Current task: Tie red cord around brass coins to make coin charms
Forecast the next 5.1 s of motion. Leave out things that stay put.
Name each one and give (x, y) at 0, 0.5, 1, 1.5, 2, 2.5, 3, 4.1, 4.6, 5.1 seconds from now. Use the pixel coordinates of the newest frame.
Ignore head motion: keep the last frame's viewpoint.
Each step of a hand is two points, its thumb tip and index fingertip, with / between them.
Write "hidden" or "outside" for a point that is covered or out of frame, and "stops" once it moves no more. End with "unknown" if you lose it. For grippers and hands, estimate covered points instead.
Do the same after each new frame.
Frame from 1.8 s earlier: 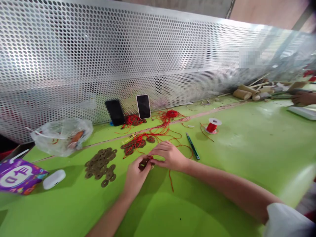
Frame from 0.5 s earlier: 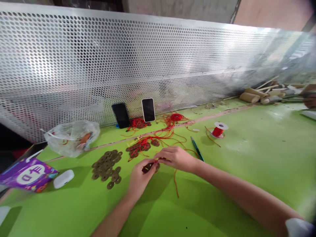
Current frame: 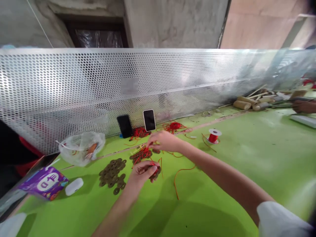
brass coin charm with red cord: (155, 172) (148, 166) (146, 163) (147, 163) (146, 163) (143, 163) (142, 164) (144, 167) (141, 166) (141, 166)
left hand: (158, 167)/(159, 166) (151, 161)/(150, 159) (146, 159)/(144, 158) (147, 160)/(147, 159) (148, 160)/(146, 159) (143, 158)/(141, 157) (144, 159)/(142, 157) (149, 164)/(148, 162) (148, 163)/(147, 162) (142, 159)/(143, 157)
right hand: (151, 147)/(148, 148) (159, 173)/(155, 177) (161, 165)/(155, 168) (158, 161)/(157, 162) (155, 172)/(156, 171) (154, 185)/(156, 182) (156, 168)/(163, 176) (150, 174)/(153, 179) (149, 179)/(152, 178) (152, 176)/(155, 177)

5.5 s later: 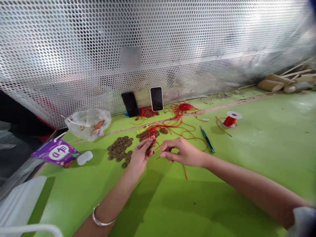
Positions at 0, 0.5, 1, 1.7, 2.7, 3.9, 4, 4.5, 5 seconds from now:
brass coin charm with red cord: (152, 144) (154, 149) (152, 147) (150, 144) (158, 151) (162, 151) (163, 151) (163, 151) (166, 154)
left hand: (154, 140)/(154, 138) (161, 149)/(162, 149) (156, 143)/(156, 141) (152, 139)/(151, 138) (161, 149)/(163, 151) (162, 149)/(165, 148) (162, 149)/(165, 148) (165, 150)/(168, 149) (169, 150)/(169, 150)
right hand: (160, 157)/(162, 159) (162, 156)/(163, 159) (160, 152)/(161, 152) (161, 155)/(162, 158) (160, 145)/(162, 150) (160, 146)/(161, 143) (161, 145)/(163, 146) (166, 137)/(167, 143) (166, 135)/(167, 141)

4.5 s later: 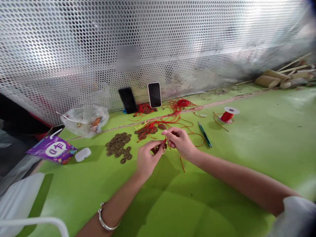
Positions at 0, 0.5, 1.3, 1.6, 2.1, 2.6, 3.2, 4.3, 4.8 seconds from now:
brass coin charm with red cord: (161, 146) (164, 149) (171, 158) (172, 157) (166, 152) (164, 150) (168, 154) (159, 147) (154, 143)
left hand: (163, 145)/(166, 144) (167, 145)/(167, 145) (176, 157)/(178, 156) (175, 155)/(175, 154) (169, 147)/(169, 149) (167, 146)/(166, 148) (172, 151)/(172, 152) (162, 143)/(162, 143) (153, 139)/(154, 136)
right hand: (164, 132)/(165, 138) (164, 130)/(165, 136) (169, 120)/(171, 126) (170, 119)/(171, 126) (167, 124)/(169, 131) (161, 139)/(162, 136) (164, 136)/(166, 133) (166, 136)/(165, 123) (162, 145)/(164, 150)

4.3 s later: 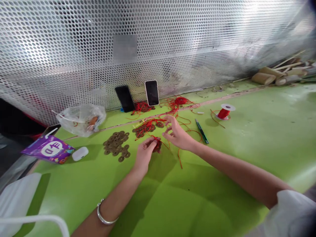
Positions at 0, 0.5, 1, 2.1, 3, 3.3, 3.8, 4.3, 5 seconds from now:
brass coin charm with red cord: (157, 145) (152, 141) (150, 141) (149, 139) (150, 138) (152, 140) stops
left hand: (159, 141)/(160, 141) (151, 137)/(151, 134) (150, 139)/(151, 131) (147, 136)/(146, 127) (148, 136)/(152, 128) (151, 137)/(154, 130) (151, 138)/(153, 128) (151, 136)/(153, 126) (155, 137)/(155, 128)
right hand: (163, 134)/(162, 121) (159, 143)/(162, 148) (164, 140)/(168, 144) (166, 142)/(172, 143) (165, 143)/(165, 145) (160, 138)/(160, 134) (160, 134)/(158, 131) (158, 139)/(153, 133) (157, 138)/(155, 134)

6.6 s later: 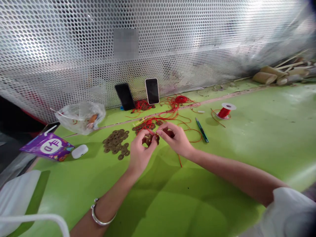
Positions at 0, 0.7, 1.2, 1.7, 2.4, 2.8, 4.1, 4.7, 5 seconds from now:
brass coin charm with red cord: (154, 138) (154, 138) (162, 138) (162, 141) (160, 141) (163, 144) (153, 140) (161, 144) (159, 145)
left hand: (157, 137)/(155, 137) (152, 138)/(154, 137) (158, 145)/(164, 138) (162, 141)/(160, 137) (161, 139)/(160, 137) (167, 143)/(165, 143) (156, 135)/(154, 133) (167, 145)/(168, 143) (167, 147)/(166, 145)
right hand: (158, 131)/(158, 133) (158, 136)/(156, 135) (159, 135)/(156, 134) (158, 134)/(157, 134) (164, 133)/(158, 133) (168, 133)/(164, 138) (162, 147)/(161, 145) (169, 142)/(166, 143) (171, 139)/(167, 138)

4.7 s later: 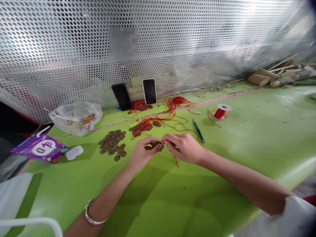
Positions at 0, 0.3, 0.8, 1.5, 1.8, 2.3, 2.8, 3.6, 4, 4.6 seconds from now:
brass coin charm with red cord: (157, 145) (156, 146) (155, 146) (153, 144) (151, 143) (152, 142) (157, 144) (159, 149) (162, 152) (161, 149)
left hand: (164, 146)/(165, 144) (164, 147)/(163, 146) (160, 142)/(158, 142) (156, 140)/(155, 139) (154, 138)/(152, 137) (155, 139)/(153, 138) (163, 145)/(161, 144) (165, 151)/(166, 151) (167, 153)/(168, 154) (167, 149)/(163, 148)
right hand: (166, 143)/(163, 144) (167, 139)/(164, 139) (170, 131)/(164, 131) (164, 156)/(161, 159) (162, 163)/(159, 159) (164, 143)/(165, 146) (163, 143)/(164, 145) (178, 124)/(176, 122) (175, 122)/(169, 126) (166, 136)/(166, 132)

